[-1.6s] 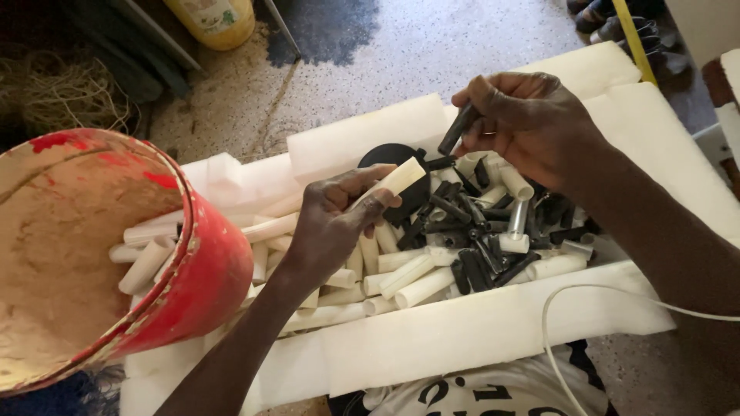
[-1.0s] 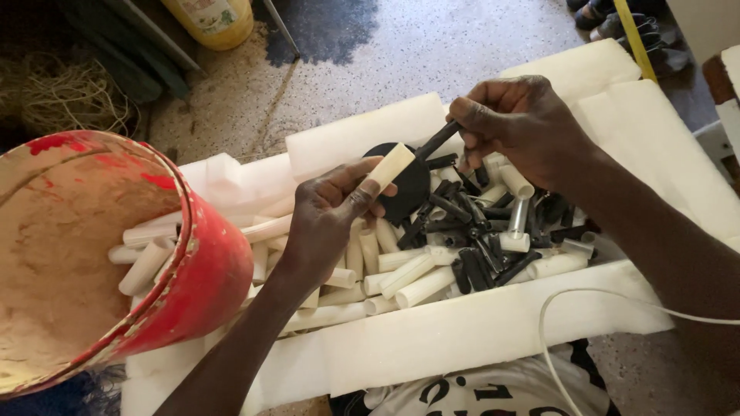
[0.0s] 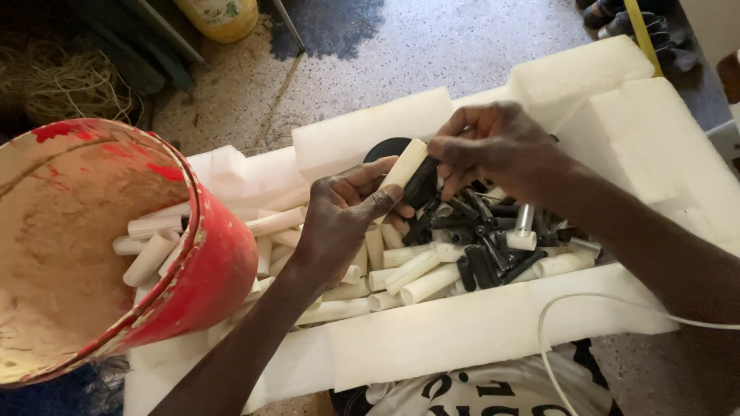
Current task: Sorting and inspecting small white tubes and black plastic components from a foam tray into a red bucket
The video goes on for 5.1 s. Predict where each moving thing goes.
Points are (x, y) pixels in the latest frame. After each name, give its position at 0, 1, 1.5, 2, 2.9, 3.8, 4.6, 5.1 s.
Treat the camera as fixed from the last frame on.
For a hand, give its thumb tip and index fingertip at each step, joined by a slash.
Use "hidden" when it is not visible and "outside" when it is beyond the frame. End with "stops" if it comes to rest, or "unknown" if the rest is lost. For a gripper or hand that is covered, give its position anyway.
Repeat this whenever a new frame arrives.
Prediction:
white tube: (399, 177) (397, 179) (396, 179) (378, 174) outside hidden hidden hidden
black plastic tube: (420, 181) (433, 146) hidden hidden hidden hidden hidden hidden
white tube: hidden hidden hidden hidden hidden hidden (388, 213) (409, 210)
left hand: (398, 188)/(401, 157) (398, 193)/(397, 159) (395, 186)/(399, 159) (372, 174)/(384, 124) outside/(17, 161) (332, 284)/(374, 274) (395, 179)/(399, 158) (405, 197)/(405, 162)
right hand: (436, 153)/(439, 159) (437, 134)/(432, 137) (433, 144)/(422, 148) (457, 111)/(448, 124) (452, 127)/(450, 138) (476, 125)/(478, 131) (476, 201)/(473, 187) (470, 178)/(456, 171)

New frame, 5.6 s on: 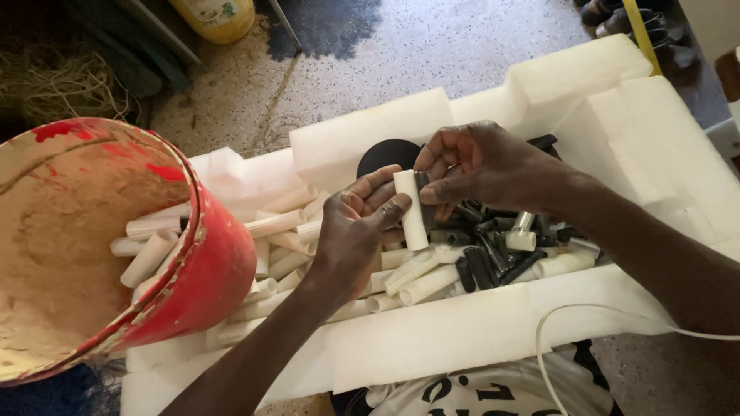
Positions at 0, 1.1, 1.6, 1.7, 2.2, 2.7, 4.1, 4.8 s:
white tube: (410, 210) (388, 212) (382, 209) (381, 209) (371, 195) (12, 169) hidden hidden
black plastic tube: (425, 199) (420, 176) hidden hidden hidden hidden hidden hidden
short white tube: (410, 272) (410, 272) (410, 272) (410, 272) (410, 272) (410, 272) (417, 263) (394, 206)
left hand: (408, 198)/(402, 169) (392, 202)/(400, 179) (379, 192)/(395, 175) (378, 192)/(394, 173) (382, 172)/(389, 152) outside/(27, 57) (403, 280)/(406, 266) (398, 203)/(411, 166)
right hand: (424, 201)/(419, 177) (422, 163)/(418, 152) (411, 177)/(395, 173) (412, 180)/(397, 170) (440, 145)/(429, 138) (439, 153)/(429, 157) (452, 164)/(454, 166) (449, 195)/(442, 187)

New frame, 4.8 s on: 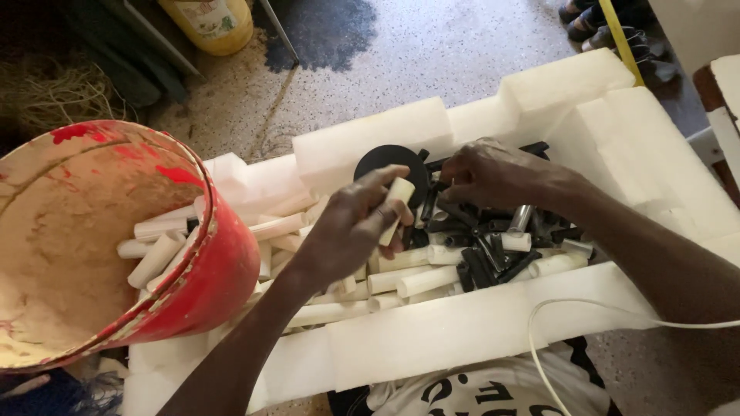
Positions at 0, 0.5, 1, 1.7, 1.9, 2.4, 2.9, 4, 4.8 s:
short white tube: (394, 208) (387, 184) (398, 192) (398, 197) (399, 195) (381, 197) (378, 190) hidden hidden
black plastic tube: hidden (420, 185) (415, 193) (436, 138) (423, 161) (403, 172) hidden hidden hidden
left hand: (399, 204)/(410, 170) (396, 206)/(383, 152) (407, 202)/(393, 152) (400, 210)/(407, 162) (396, 208)/(405, 165) (385, 180)/(392, 164) (379, 169)/(392, 150) (139, 195)/(135, 183) (373, 246)/(365, 240)
right hand: (446, 199)/(439, 192) (423, 188)/(405, 160) (415, 194)/(408, 168) (439, 135)/(436, 108) (425, 161)/(423, 138) (421, 168)/(403, 163) (424, 156)/(418, 147) (440, 216)/(448, 207) (448, 200)/(449, 192)

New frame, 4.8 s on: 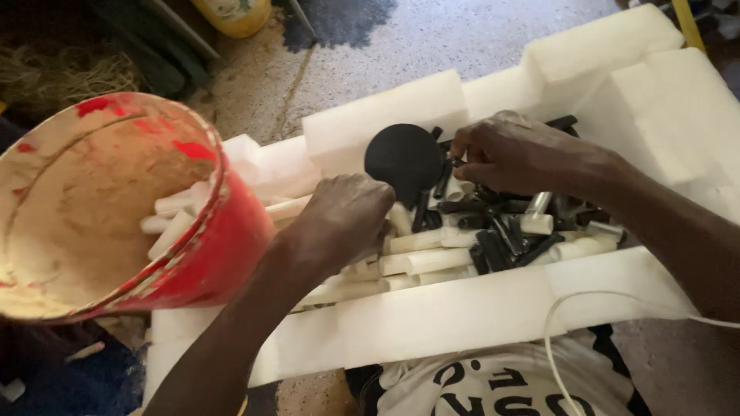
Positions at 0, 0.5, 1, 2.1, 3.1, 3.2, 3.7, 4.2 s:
short white tube: (414, 242) (414, 242) (424, 237) (415, 175) (398, 179) (392, 177) (384, 174) (383, 172)
black plastic tube: hidden hidden (443, 176) (432, 172) (424, 151) (415, 153) hidden hidden
left hand: (383, 227)/(375, 221) (405, 252)/(406, 236) (426, 257)/(401, 247) (414, 187)/(415, 144) (406, 175)/(417, 149) (398, 172)/(405, 146) (389, 169)/(399, 138) (392, 152)/(398, 138)
right hand: (460, 180)/(462, 171) (459, 168)/(460, 168) (456, 172)/(454, 164) (420, 157)/(424, 143) (424, 139)/(433, 134) (423, 148)/(427, 136) (410, 165)/(400, 149) (427, 141)/(421, 134)

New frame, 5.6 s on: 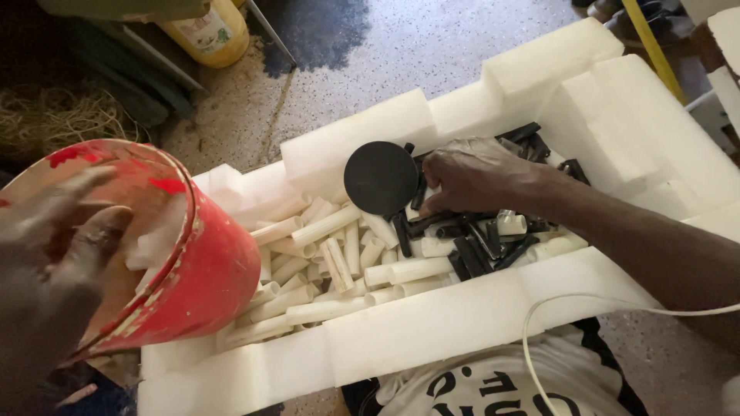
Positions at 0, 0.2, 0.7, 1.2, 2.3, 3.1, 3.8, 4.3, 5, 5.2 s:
red bucket: (145, 248) (143, 223) (128, 230) (135, 240) stops
black round disc: (380, 177) (380, 177) (380, 177) (373, 172) (374, 201) stops
white tube: hidden hidden hidden hidden (359, 189) (354, 191) (349, 186) (383, 199) (375, 200) (368, 197)
long black plastic tube: hidden hidden hidden hidden (396, 157) (404, 158) (392, 146) (394, 199) (398, 159) (405, 126)
left hand: (121, 208)/(117, 163) (150, 221)/(181, 207) (358, 190)/(336, 153) (398, 192)/(394, 162) (362, 168)/(353, 145) (352, 161)/(344, 147) (340, 160)/(340, 142) (375, 172)/(385, 166) (375, 175)/(391, 171) (366, 171)/(381, 179)
right hand: (423, 216)/(445, 194) (437, 201)/(459, 189) (443, 179)/(430, 178) (441, 146)/(431, 153) (455, 139)/(454, 146) (421, 170)/(422, 160) (415, 138)/(410, 130) (390, 165)/(397, 178) (414, 125)/(415, 135) (431, 93)/(432, 100)

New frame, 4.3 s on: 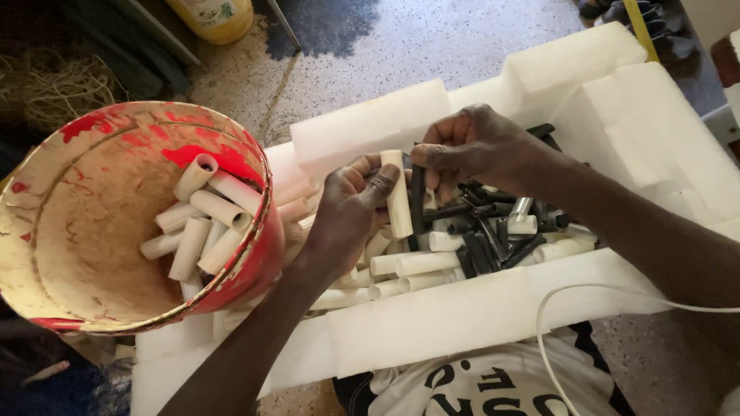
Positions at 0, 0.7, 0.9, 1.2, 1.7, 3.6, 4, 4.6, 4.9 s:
black round disc: (393, 194) (393, 194) (393, 194) (393, 194) (393, 194) (393, 194) (412, 189) (381, 144) (379, 141)
white tube: (397, 194) (389, 194) (382, 191) (382, 190) (384, 187) (253, 198) stops
long black plastic tube: (417, 194) (424, 153) (434, 120) (429, 134) hidden hidden hidden hidden hidden
right hand: (414, 158)/(418, 173) (442, 120)/(441, 130) (463, 87)/(463, 95) (454, 108)/(451, 117) (417, 157)/(402, 146) (470, 95)/(460, 71) (462, 123)/(455, 97) (427, 173)/(417, 148) (418, 190)/(408, 166)

